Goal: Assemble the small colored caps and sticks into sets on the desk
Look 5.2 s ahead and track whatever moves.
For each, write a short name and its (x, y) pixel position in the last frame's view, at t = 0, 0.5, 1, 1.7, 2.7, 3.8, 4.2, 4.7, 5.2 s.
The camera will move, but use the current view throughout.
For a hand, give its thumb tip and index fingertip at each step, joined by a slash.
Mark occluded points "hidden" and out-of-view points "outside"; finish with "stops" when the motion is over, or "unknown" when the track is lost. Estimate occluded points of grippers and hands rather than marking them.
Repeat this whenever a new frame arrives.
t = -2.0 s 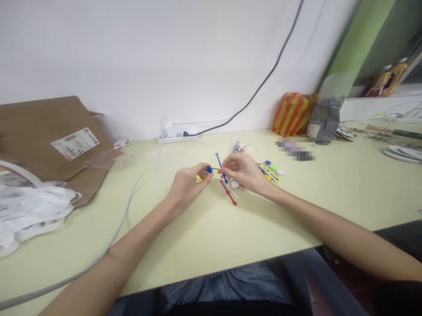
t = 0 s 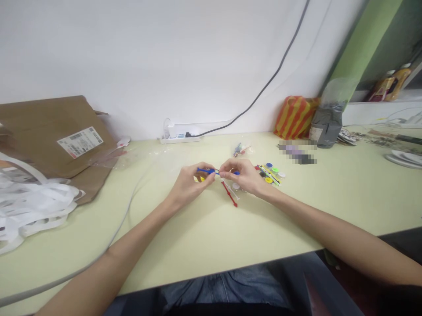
blue round cap: (211, 172) (214, 185) (212, 184) (208, 183) stops
blue plastic stick: (210, 171) (213, 185) (214, 183) stops
red round cap: hidden hidden hidden (227, 174) (218, 173) (212, 169) (208, 164) (214, 171) (218, 174)
red plastic stick: (230, 195) (230, 195) (230, 195) (230, 195) (230, 195) (230, 196) (228, 187) (224, 165) (216, 171)
left hand: (215, 174)/(217, 173) (216, 188)/(217, 186) (210, 185)/(210, 188) (210, 178)/(210, 184) (219, 179)/(219, 170) (217, 174)/(214, 166) (216, 170)/(213, 164) (219, 176)/(218, 173) (223, 179)/(223, 175)
right hand: (220, 174)/(220, 174) (223, 181)/(219, 183) (225, 175)/(219, 175) (231, 175)/(230, 178) (221, 172)/(221, 173) (229, 193)/(229, 196) (223, 186)/(227, 187) (226, 160)/(232, 166) (220, 172)/(225, 167)

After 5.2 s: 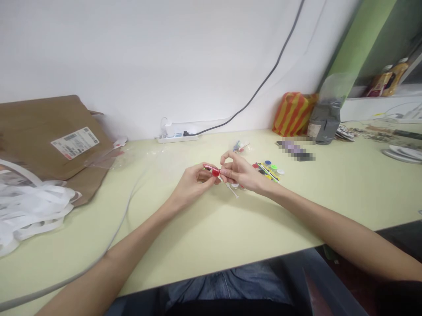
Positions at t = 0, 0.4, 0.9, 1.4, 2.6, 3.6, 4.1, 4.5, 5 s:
red round cap: (216, 173) (217, 174) (216, 173) (211, 170) hidden (213, 185) (212, 186) (209, 186) (206, 188)
red plastic stick: (214, 169) (214, 171) (212, 169) (213, 169) hidden (215, 181) (216, 180) (214, 182) (211, 187)
left hand: (221, 178)/(221, 174) (223, 178)/(224, 174) (222, 178)/(221, 173) (215, 170)/(215, 169) (212, 185)/(213, 184) (214, 186)/(205, 193) (211, 187)/(205, 193) (206, 186)/(205, 191) (201, 186)/(204, 191)
right hand: (218, 171)/(223, 165) (217, 169)/(224, 164) (216, 169)/(225, 164) (219, 166)/(222, 163) (219, 184)/(217, 187) (224, 172)/(217, 174) (226, 167)/(221, 170) stops

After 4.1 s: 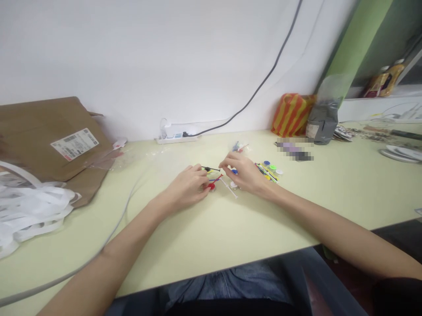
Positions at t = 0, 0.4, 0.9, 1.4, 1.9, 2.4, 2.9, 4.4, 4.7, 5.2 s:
red round cap: (212, 186) (209, 187) (205, 188) (198, 184) stops
red plastic stick: (215, 180) (215, 182) (211, 188) (202, 188) stops
white round cap: (233, 185) (233, 185) (233, 185) (233, 185) (233, 185) (233, 185) (232, 184) (215, 175) stops
white plastic stick: (228, 187) (228, 187) (228, 187) (228, 187) (228, 187) (228, 187) (228, 187) (224, 180) (224, 164) (218, 169)
left hand: (211, 188)/(204, 194) (206, 187)/(205, 191) (201, 186)/(204, 192) (194, 179)/(193, 185) (192, 176)/(197, 181) (197, 174)/(201, 178) (209, 181)/(215, 184) (215, 178)/(212, 180) stops
right hand: (226, 168)/(220, 170) (226, 167)/(220, 170) (226, 168)/(220, 171) (226, 168)/(219, 171) (226, 168)/(220, 172) (228, 175)/(227, 179) (230, 185)/(233, 187) (225, 181)/(226, 185) (225, 167)/(228, 168) (216, 172)/(218, 173)

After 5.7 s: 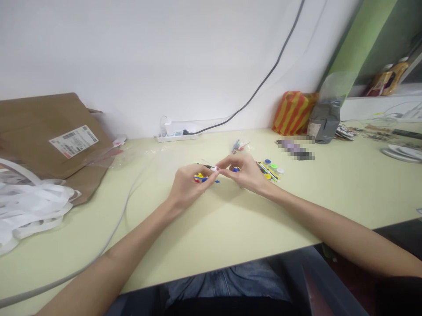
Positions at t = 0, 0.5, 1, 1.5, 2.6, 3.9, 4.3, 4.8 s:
left hand: (217, 175)/(215, 178) (220, 174)/(220, 174) (218, 173)/(219, 174) (214, 168)/(215, 170) (221, 173)/(225, 179) (219, 177)/(219, 170) (197, 163)/(203, 157) (197, 165)/(204, 158)
right hand: (218, 171)/(215, 169) (217, 173)/(214, 170) (223, 161)/(216, 161) (221, 164)/(215, 162) (220, 171)/(223, 170) (221, 162)/(227, 171) (223, 159)/(226, 165) (213, 166)/(217, 165)

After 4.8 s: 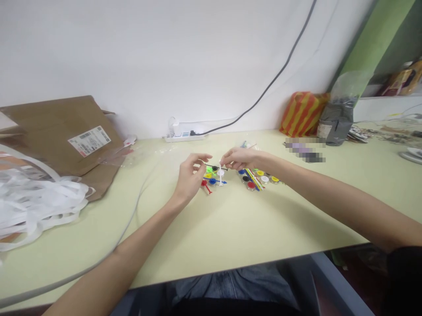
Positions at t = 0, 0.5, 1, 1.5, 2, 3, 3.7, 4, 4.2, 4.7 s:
clear plastic bag: hidden hidden (184, 165) (184, 165) (184, 165) (184, 165) (179, 164) (179, 163) (186, 158) (210, 165)
left hand: (205, 165)/(212, 159) (206, 166)/(214, 160) (201, 164)/(209, 157) (174, 163)/(185, 155) (179, 163)/(185, 155) (214, 187)/(221, 159) (182, 165)/(183, 156) (181, 166)/(184, 163) (179, 156)/(185, 154) (190, 155)/(194, 157)
right hand: (220, 167)/(224, 166) (219, 170)/(224, 169) (224, 160)/(231, 165) (246, 159)/(250, 166) (245, 163)/(248, 169) (242, 166)/(245, 172) (241, 170)/(245, 176) (241, 170)/(245, 177) (243, 165)/(246, 172) (244, 166)/(235, 165)

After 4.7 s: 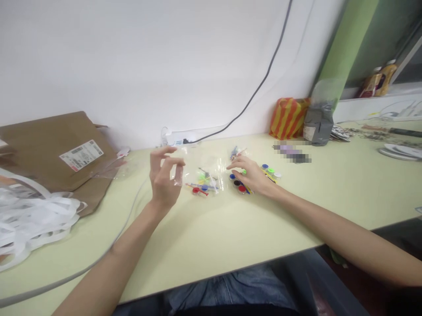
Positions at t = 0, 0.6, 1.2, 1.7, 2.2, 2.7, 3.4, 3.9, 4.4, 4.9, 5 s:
clear plastic bag: (200, 173) (196, 169) (208, 169) (206, 165) (210, 158) (211, 158) (221, 180) (207, 181) (201, 178) (198, 170) (195, 168)
left hand: (182, 164)/(185, 166) (176, 161)/(177, 162) (200, 172)/(196, 162) (189, 163)/(193, 161) (191, 168)/(202, 157) (191, 171)/(190, 142) (207, 181)/(222, 164) (200, 181)/(205, 153) (195, 175)/(195, 149) (196, 176)/(191, 149) (195, 175)/(188, 149)
right hand: (235, 172)/(227, 171) (228, 182)/(218, 179) (237, 168)/(234, 169) (228, 185)/(221, 171) (233, 163)/(235, 160) (238, 161)/(242, 164) (223, 194)/(205, 187) (229, 186)/(211, 185) (217, 202)/(211, 194) (220, 193)/(216, 195) (220, 191)/(216, 195)

